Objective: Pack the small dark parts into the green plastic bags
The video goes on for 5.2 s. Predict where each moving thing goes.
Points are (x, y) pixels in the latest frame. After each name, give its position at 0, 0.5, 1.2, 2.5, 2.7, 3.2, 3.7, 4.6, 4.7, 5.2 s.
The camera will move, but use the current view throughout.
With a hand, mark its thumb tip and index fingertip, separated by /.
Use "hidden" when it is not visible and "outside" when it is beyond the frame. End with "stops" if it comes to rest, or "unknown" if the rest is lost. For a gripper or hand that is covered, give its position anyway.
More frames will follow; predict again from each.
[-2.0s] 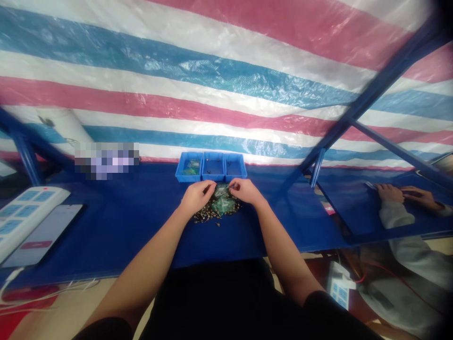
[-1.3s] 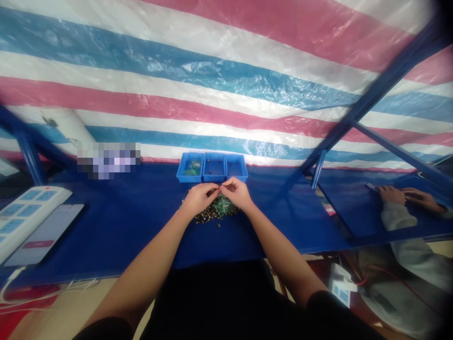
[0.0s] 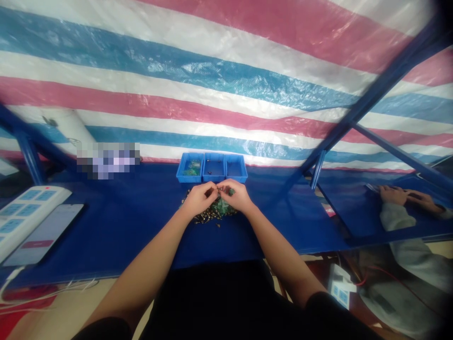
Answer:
left hand: (217, 192)/(217, 195) (217, 191)/(218, 191) (216, 190)/(216, 190) stops

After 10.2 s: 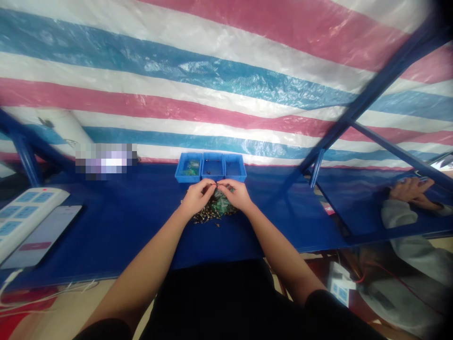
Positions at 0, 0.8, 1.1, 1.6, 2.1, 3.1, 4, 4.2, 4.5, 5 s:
right hand: (220, 187)/(217, 184) (221, 188)/(218, 186) (221, 187)/(219, 184) (217, 192)/(216, 186) (222, 178)/(220, 170) (219, 189)/(214, 189) (218, 187)/(216, 184) stops

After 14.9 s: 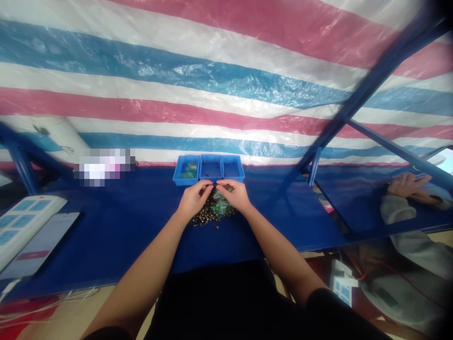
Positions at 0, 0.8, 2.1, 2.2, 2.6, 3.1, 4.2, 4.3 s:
small dark part: (214, 185) (214, 186) (214, 185) (214, 185) (214, 185) (231, 177) hidden hidden
right hand: (218, 188)/(217, 183) (218, 188)/(217, 184) (219, 187)/(217, 184) (219, 187)/(217, 183) (218, 187)/(217, 184) (232, 176)/(233, 175) (229, 194)/(227, 195) (229, 190)/(227, 191)

